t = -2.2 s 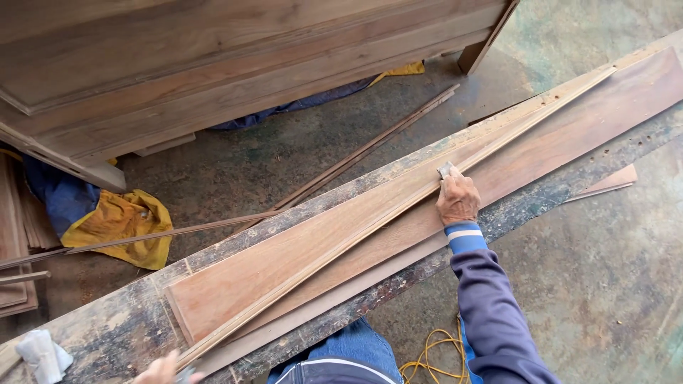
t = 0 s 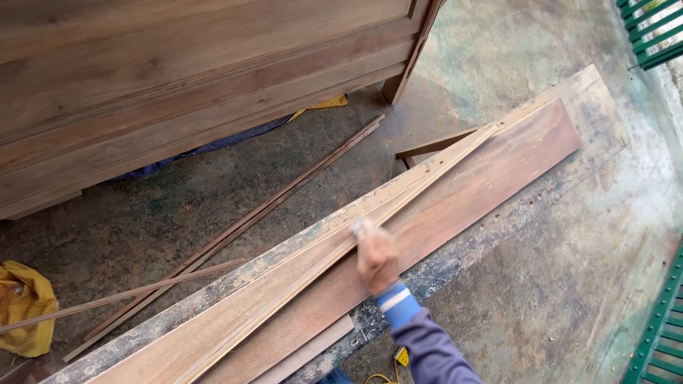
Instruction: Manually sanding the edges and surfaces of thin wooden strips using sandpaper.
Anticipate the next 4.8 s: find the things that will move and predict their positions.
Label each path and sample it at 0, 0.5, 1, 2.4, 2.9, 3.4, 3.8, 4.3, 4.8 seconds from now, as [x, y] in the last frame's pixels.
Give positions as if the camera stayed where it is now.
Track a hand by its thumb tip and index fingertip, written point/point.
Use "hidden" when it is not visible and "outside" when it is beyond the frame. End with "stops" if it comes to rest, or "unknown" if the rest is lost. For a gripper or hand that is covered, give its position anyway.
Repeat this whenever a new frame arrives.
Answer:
long thin wooden molding strip: [309, 274] [236, 342] outside outside outside outside outside outside outside
folded sandpaper piece: [361, 227] [485, 193] hidden hidden hidden hidden outside [193, 379] [204, 371]
right hand: [362, 230]/[362, 225] [473, 180]/[480, 178] [360, 307]/[359, 298] unknown

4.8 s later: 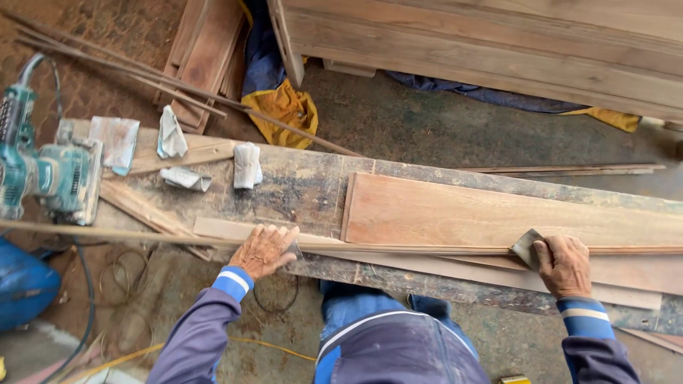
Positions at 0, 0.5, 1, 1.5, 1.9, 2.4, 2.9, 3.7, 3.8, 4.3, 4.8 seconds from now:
long thin wooden molding strip: [357, 247] [334, 243] [452, 239] [456, 260] [398, 258] [414, 259] [438, 255] [476, 256] [449, 254] [457, 253] [468, 251]
folded sandpaper piece: [527, 247] [535, 258] [544, 291] [555, 257] [558, 263] [558, 256] [484, 239] [441, 247] [488, 243] [514, 240] [559, 231]
small gray sandpaper piece: [293, 249] [276, 242] [344, 234] [416, 259] [348, 254] [335, 253] stops
left hand: [294, 254]/[295, 225] [273, 247]/[275, 234] [343, 242]/[347, 228] [413, 263]/[417, 249] [352, 265]/[345, 246] [339, 263]/[330, 254] [346, 260]/[329, 252] [349, 257]/[333, 251] stops
right hand: [539, 243]/[545, 244] [550, 262]/[551, 261] [560, 298]/[561, 295] [566, 266]/[575, 256] [567, 266]/[568, 266] [552, 269]/[559, 257] [482, 247]/[481, 237] [459, 258]/[460, 247] [488, 255]/[488, 244] [507, 248]/[502, 240] [540, 240]/[539, 233]

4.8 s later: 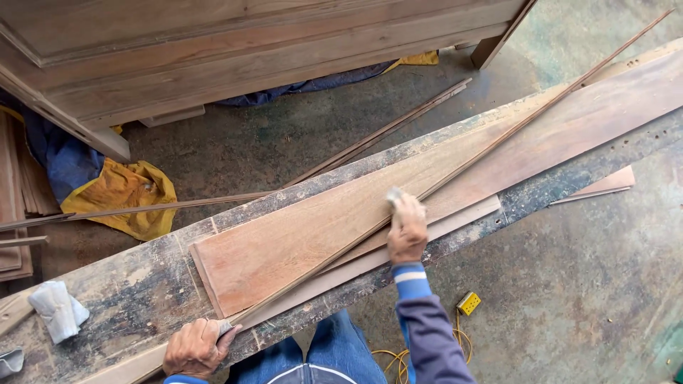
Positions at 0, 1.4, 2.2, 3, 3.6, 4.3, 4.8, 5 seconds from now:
long thin wooden molding strip: [339, 254] [266, 304] [299, 274] [319, 262] [321, 262] [325, 258] [324, 257] [314, 269]
folded sandpaper piece: [395, 196] [291, 267] [328, 248] [356, 235] [352, 235] [367, 218] [386, 207] [332, 250]
right hand: [385, 212]/[383, 206] [294, 280]/[294, 271] [332, 257]/[330, 247] [353, 241]/[355, 233] [355, 234]/[353, 226] [365, 229]/[363, 221] [377, 218]/[376, 221] [345, 248]/[340, 239]

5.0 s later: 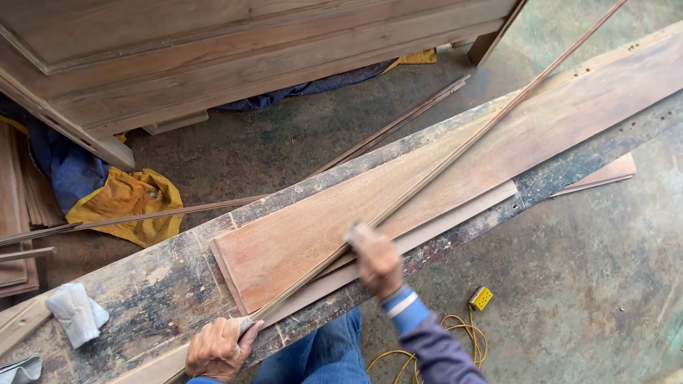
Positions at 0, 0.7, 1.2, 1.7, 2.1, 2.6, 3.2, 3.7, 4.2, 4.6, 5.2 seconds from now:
long thin wooden molding strip: [336, 255] [306, 274] [296, 283] [288, 287] [289, 288] [263, 305] [325, 251] [351, 236] [384, 221] [374, 238] [347, 253]
folded sandpaper piece: [354, 234] [380, 211] [320, 268] [319, 264] [259, 309] [281, 296] [384, 202] [414, 175] [419, 181] [396, 216] [389, 210]
small gray sandpaper piece: [246, 325] [247, 320] [244, 323] [245, 320] [246, 321] [243, 322] [222, 335] [234, 331] [351, 253] [310, 291] [283, 302]
left hand: [259, 323]/[237, 331] [260, 321]/[239, 329] [257, 321]/[236, 330] [258, 320]/[235, 330] [256, 324]/[236, 328] [253, 328]/[234, 330] [237, 338]/[215, 343] [246, 335]/[223, 330] [353, 264]/[336, 249] [307, 296]/[303, 288] [287, 306]/[274, 306]
right hand: [367, 231]/[361, 223] [364, 229]/[361, 228] [329, 272]/[325, 258] [327, 273]/[320, 260] [271, 315]/[263, 300] [289, 308]/[272, 298] [369, 220]/[368, 211] [413, 185]/[410, 174] [417, 193]/[414, 182] [396, 229]/[389, 216] [386, 220]/[379, 215]

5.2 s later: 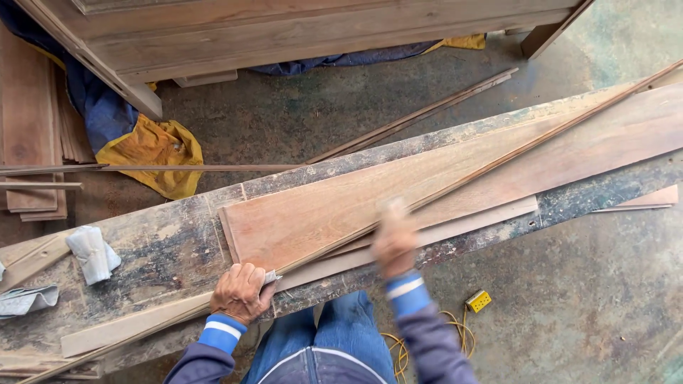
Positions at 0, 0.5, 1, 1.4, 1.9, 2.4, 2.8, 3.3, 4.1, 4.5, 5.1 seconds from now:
long thin wooden molding strip: [341, 242] [319, 248] [321, 252] [311, 253] [321, 247] [301, 257] [304, 256] [354, 228] [372, 227] [374, 227] [380, 223]
folded sandpaper piece: [393, 207] [386, 208] [387, 218] [352, 236] [305, 261] [327, 241] [333, 236] [400, 198] [446, 175] [503, 149] [499, 160]
right hand: [387, 216]/[381, 210] [375, 217]/[372, 220] [378, 225]/[376, 215] [335, 252]/[335, 236] [308, 264]/[308, 248] [321, 252]/[319, 241] [332, 246]/[328, 231] [400, 206]/[394, 199] [441, 178]/[436, 188] [492, 158]/[484, 167] [490, 168]/[488, 159]

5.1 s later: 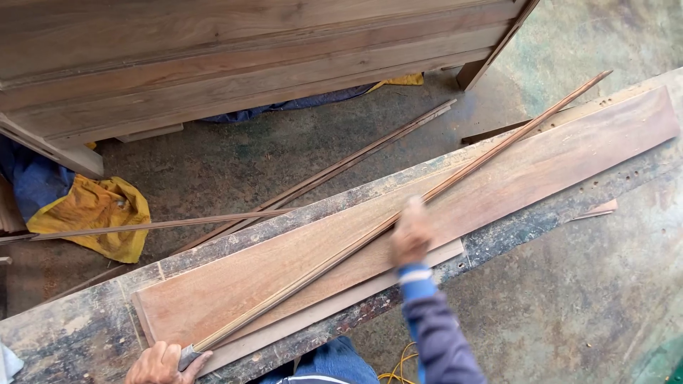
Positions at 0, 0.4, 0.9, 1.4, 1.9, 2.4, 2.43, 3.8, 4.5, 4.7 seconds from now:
long thin wooden molding strip: [304, 278] [298, 280] [276, 295] [257, 310] [231, 324] [218, 329] [218, 330] [193, 343] [203, 339] [187, 345]
folded sandpaper piece: [413, 204] [408, 195] [387, 209] [373, 231] [304, 267] [267, 290] [278, 284] [211, 330] [245, 312] [201, 323]
small gray sandpaper piece: [189, 355] [185, 356] [182, 356] [178, 360] [177, 361] [172, 361] [173, 361] [175, 355] stops
left hand: [208, 354]/[179, 355] [206, 353]/[174, 363] [203, 357]/[171, 364] [198, 355]/[163, 369] [196, 357]/[160, 369] [193, 357]/[156, 369] [193, 357]/[157, 369] stops
right hand: [405, 212]/[404, 202] [398, 205]/[394, 203] [373, 226]/[371, 214] [357, 242]/[353, 231] [297, 285]/[287, 273] [269, 310]/[247, 299] [273, 305]/[253, 293] [237, 344]/[208, 336] [267, 317]/[243, 311] [232, 340]/[203, 330]

